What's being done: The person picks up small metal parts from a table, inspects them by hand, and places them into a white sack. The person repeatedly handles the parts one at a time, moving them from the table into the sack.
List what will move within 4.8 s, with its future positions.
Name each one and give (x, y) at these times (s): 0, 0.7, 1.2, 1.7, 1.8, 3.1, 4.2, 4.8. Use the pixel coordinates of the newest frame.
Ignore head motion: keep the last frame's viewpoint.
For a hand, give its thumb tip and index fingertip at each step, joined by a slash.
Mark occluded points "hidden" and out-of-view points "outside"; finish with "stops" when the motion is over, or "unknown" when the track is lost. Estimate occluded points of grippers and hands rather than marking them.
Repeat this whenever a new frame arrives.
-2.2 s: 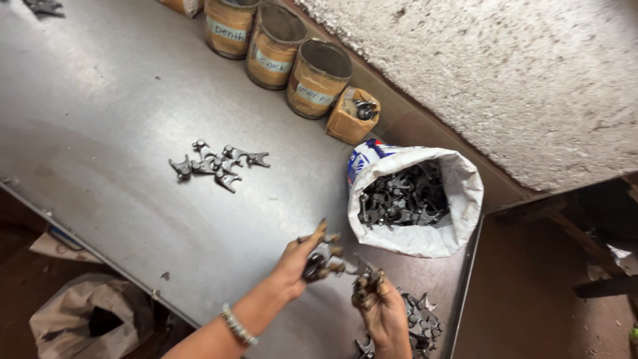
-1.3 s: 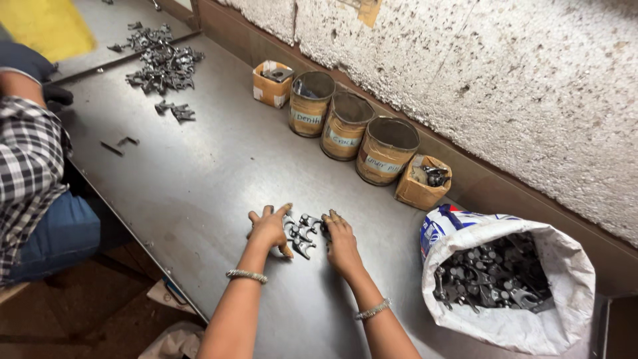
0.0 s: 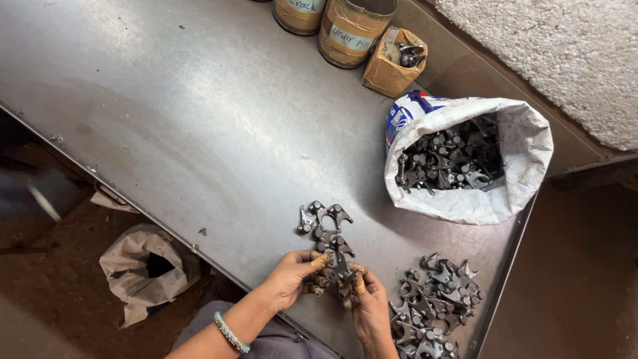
handful of metal forks: (311, 282) (303, 269) (317, 273) (314, 277) (313, 275) (283, 241) (305, 261) (307, 258)
small metal fork: (341, 246) (327, 240) (345, 256) (334, 263) (339, 261) hidden hidden hidden
small metal fork: (323, 236) (323, 236) (323, 236) (323, 236) (323, 236) (317, 260) (335, 258) hidden
small metal fork: (339, 215) (339, 215) (339, 215) (339, 215) (339, 215) (339, 215) (339, 215) (344, 236)
left hand: (322, 258)/(323, 260) (309, 241)/(314, 242) (332, 258)/(331, 262) (331, 266)/(328, 265) (328, 267)/(322, 269) (296, 246)/(292, 217) (308, 231)/(318, 234) (313, 236)/(313, 231)
right hand: (355, 276)/(351, 267) (336, 251)/(342, 231) (364, 270)/(368, 246) (350, 274)/(354, 250) (346, 279)/(349, 257) (335, 252)/(328, 239) (345, 254)/(341, 243) (352, 247)/(360, 229)

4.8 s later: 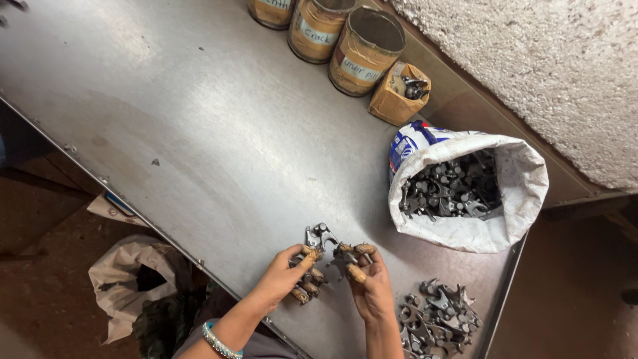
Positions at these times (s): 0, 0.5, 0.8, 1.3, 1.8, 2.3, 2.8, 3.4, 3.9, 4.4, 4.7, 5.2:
handful of metal forks: (305, 278) (314, 289) (299, 272) (300, 281) (315, 285) (313, 289) (297, 272) (290, 270) (304, 285) (304, 285) (277, 262) (291, 268)
small metal fork: (325, 234) (325, 234) (324, 233) (345, 254) (345, 265) (343, 265) (319, 260) hidden hidden hidden hidden hidden
small metal fork: (312, 237) (312, 237) (312, 237) (312, 237) (312, 237) (312, 237) (312, 237) (312, 237) (312, 256) (312, 274) (311, 285) (348, 273)
left hand: (313, 256)/(312, 251) (319, 263)/(320, 263) (295, 244)/(310, 252) (313, 265)/(312, 243) (323, 264)/(327, 270) (328, 276)/(326, 277) (295, 240)/(312, 248) (285, 242)/(302, 246) (307, 256)/(322, 262) (296, 254)/(321, 258) (270, 237)/(289, 233) (288, 244)/(301, 243)
right hand: (351, 268)/(359, 250) (346, 271)/(349, 256) (327, 247)/(331, 233) (353, 250)/(354, 241) (360, 263)/(360, 247) (358, 267)/(359, 251) (335, 264)/(330, 249) (348, 276)/(354, 252) (358, 269)/(356, 258) (336, 267)/(338, 259) (321, 294)/(318, 271) (344, 285)/(351, 270)

